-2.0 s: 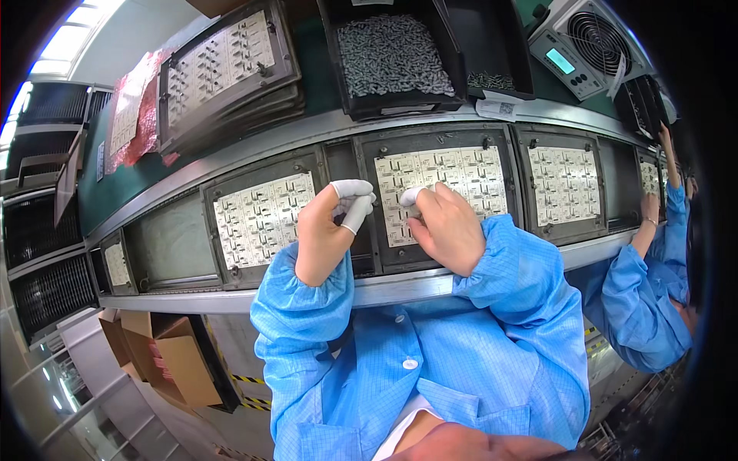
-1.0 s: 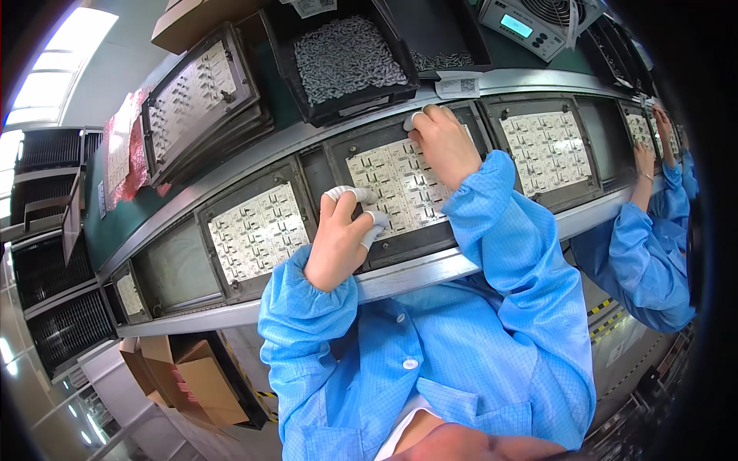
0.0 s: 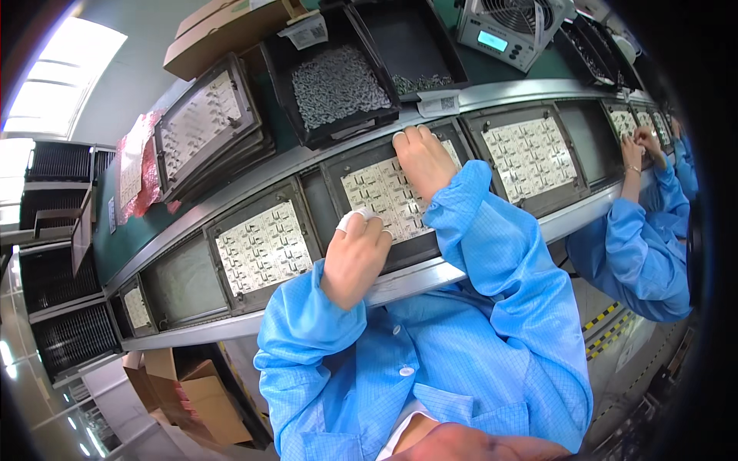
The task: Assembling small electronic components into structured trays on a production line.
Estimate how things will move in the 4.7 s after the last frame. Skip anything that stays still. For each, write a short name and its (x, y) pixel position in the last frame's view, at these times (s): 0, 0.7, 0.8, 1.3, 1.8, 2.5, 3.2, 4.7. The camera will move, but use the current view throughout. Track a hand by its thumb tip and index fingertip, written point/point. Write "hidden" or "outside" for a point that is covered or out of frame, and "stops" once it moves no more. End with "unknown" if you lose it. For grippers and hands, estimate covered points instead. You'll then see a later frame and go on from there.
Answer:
dark tray with white circuit panel: (398, 191) (400, 194) (402, 192) (409, 188) (487, 161) (495, 159) (500, 174) (500, 174)
dark tray with white circuit panel: (136, 308) (136, 308) (136, 308) (136, 308) (143, 305) (132, 322) (263, 345) (371, 207)
left hand: (377, 248)/(379, 238) (180, 307)/(162, 312) (180, 311)/(162, 318) (175, 314)/(158, 322) (174, 317)/(166, 318) (146, 338)/(138, 343) (387, 360)/(371, 363) (322, 243)/(294, 215)
right hand: (407, 155)/(402, 148) (404, 274)/(382, 256) (399, 269)/(382, 248) (394, 269)/(380, 249) (445, 225)/(448, 216) (426, 205)/(420, 199) (398, 374)/(375, 200) (432, 197)/(439, 165)

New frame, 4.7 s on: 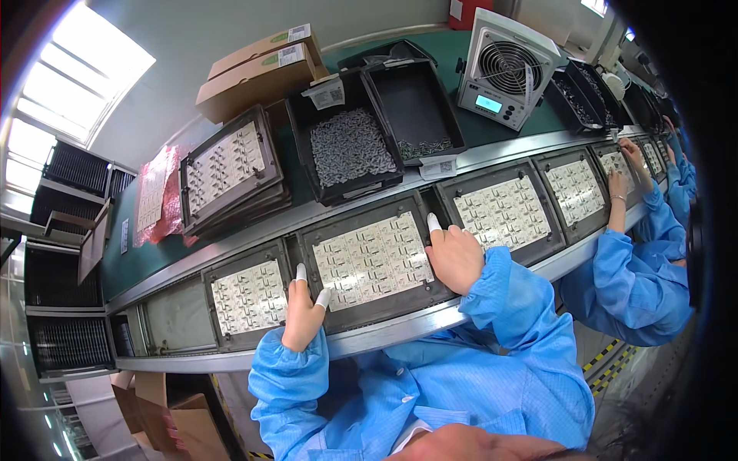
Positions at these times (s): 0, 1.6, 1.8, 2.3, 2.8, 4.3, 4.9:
dark tray with white circuit panel: (371, 260) (389, 258) stops
handful of small gray components: hidden (362, 162) (363, 162) hidden hidden (394, 267) (394, 266)
left hand: (325, 292)/(300, 264) (337, 253)/(333, 234) (339, 249)/(335, 232) (358, 226)/(354, 213) (353, 203)/(351, 197) (376, 274)/(373, 265) (330, 260)/(333, 246)
right hand: (427, 253)/(435, 223) (374, 170)/(366, 168) (377, 168)/(367, 166) (395, 135)/(386, 128) (379, 145)/(370, 145) (404, 258)/(392, 246) (400, 245)/(390, 237)

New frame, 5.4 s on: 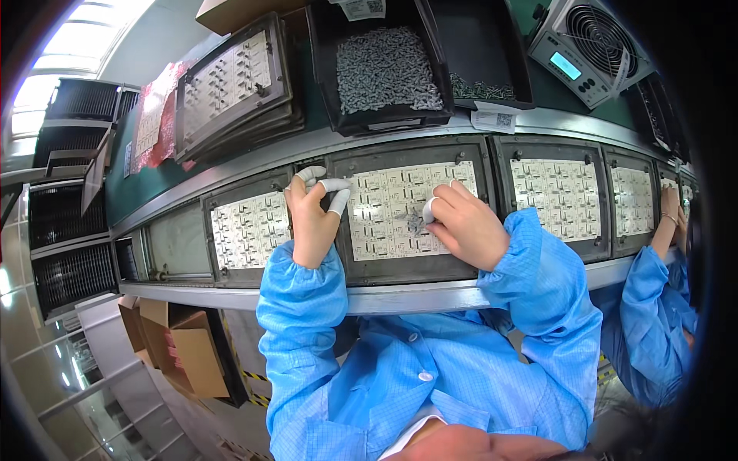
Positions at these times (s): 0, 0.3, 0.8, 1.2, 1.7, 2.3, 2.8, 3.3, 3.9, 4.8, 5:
left hand: (345, 193)/(344, 184) (346, 194)/(347, 184) (349, 198)/(349, 189) (357, 213)/(359, 196) (388, 236)/(400, 215) (376, 219)/(387, 202) (361, 211)/(365, 190) (361, 210)/(362, 191) (354, 206)/(361, 190) (349, 208)/(351, 199) (346, 213)/(350, 200)
right hand: (432, 228)/(435, 217) (433, 230)/(431, 220) (445, 212)/(435, 204) (456, 181)/(451, 177) (450, 181)/(444, 168) (436, 234)/(434, 215) (456, 212)/(456, 201) (460, 195)/(452, 188) (452, 199)/(444, 188) (435, 233)/(436, 224) (438, 227)/(436, 219)

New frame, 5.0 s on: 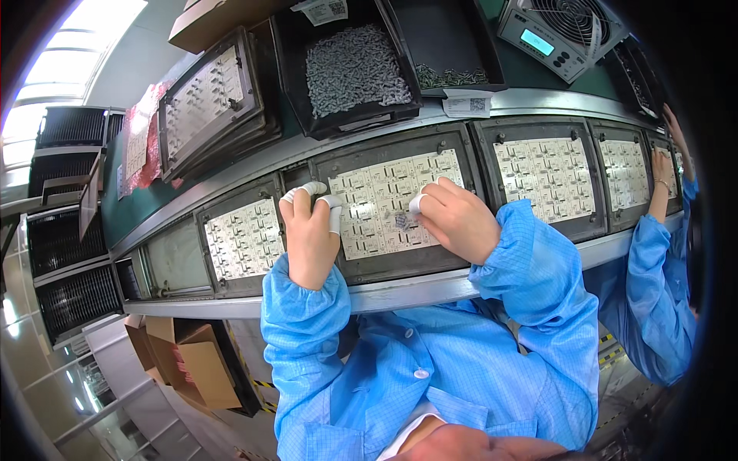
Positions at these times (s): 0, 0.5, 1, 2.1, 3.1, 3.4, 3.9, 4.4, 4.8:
left hand: (331, 215)/(334, 202) (370, 228)/(375, 205) (370, 232)/(380, 207) (341, 224)/(343, 217) (356, 218)/(358, 207) (349, 220)/(349, 212) (345, 225)/(349, 216) (381, 237)/(384, 220) (408, 242)/(412, 229)
right hand: (424, 220)/(420, 212) (447, 202)/(435, 196) (444, 202)/(434, 193) (431, 228)/(427, 215) (451, 207)/(438, 203) (446, 214)/(432, 204) (445, 218)/(432, 208) (449, 212)/(434, 204) (461, 208)/(450, 203)

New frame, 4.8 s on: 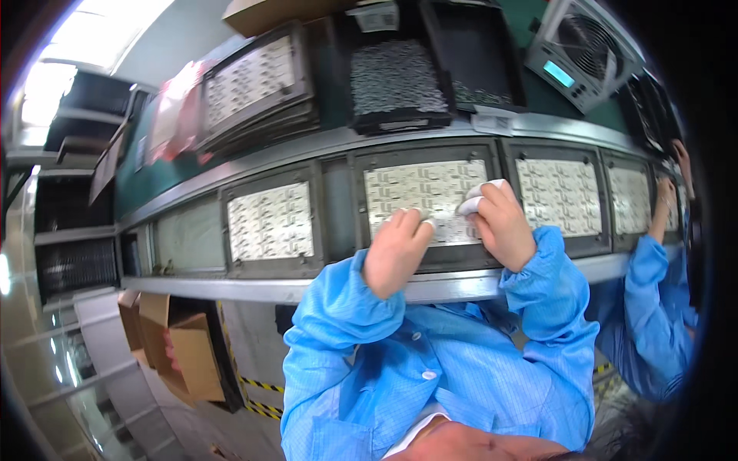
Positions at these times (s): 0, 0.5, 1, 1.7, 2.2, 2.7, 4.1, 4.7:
left hand: (423, 242)/(428, 230) (404, 222)/(408, 211) (392, 222)/(395, 206) (369, 232)/(371, 223) (372, 239)/(377, 224) (405, 254)/(417, 233) (373, 249)/(374, 239) (410, 243)/(417, 227)
right hand: (475, 216)/(466, 209) (472, 223)/(465, 211) (460, 231)/(451, 214) (435, 232)/(435, 221) (453, 234)/(444, 221) (472, 238)/(466, 231) (437, 241)/(435, 230) (451, 229)/(443, 219)

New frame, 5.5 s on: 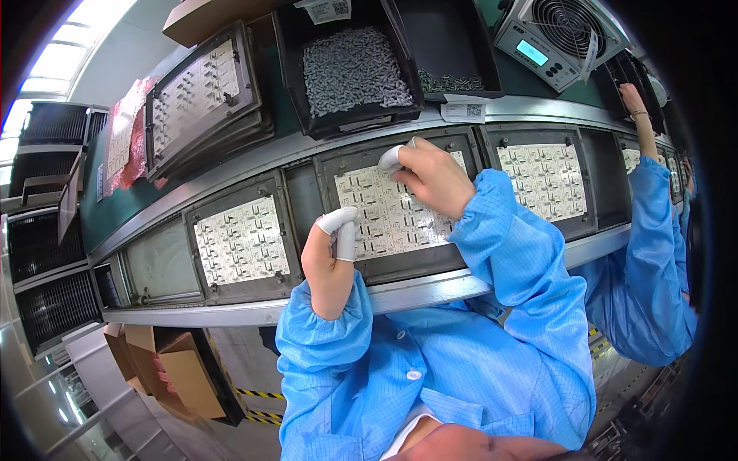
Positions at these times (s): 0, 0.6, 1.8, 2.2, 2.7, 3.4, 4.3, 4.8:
pinch of small gray components: hidden hidden hidden (367, 84) (340, 67) (365, 215) (356, 213) (376, 219)
left hand: (348, 227)/(350, 209) (351, 223)/(350, 206) (380, 162)/(385, 155) (373, 98)/(365, 84) (343, 76)/(340, 65) (361, 221)/(363, 201) (343, 217)/(346, 197) (365, 223)/(370, 210)
right hand: (397, 177)/(390, 165) (397, 180)/(390, 169) (442, 211)/(435, 202) (446, 210)/(439, 203) (451, 201)/(440, 190) (410, 208)/(403, 201) (367, 93)/(354, 86) (354, 87)/(345, 82)

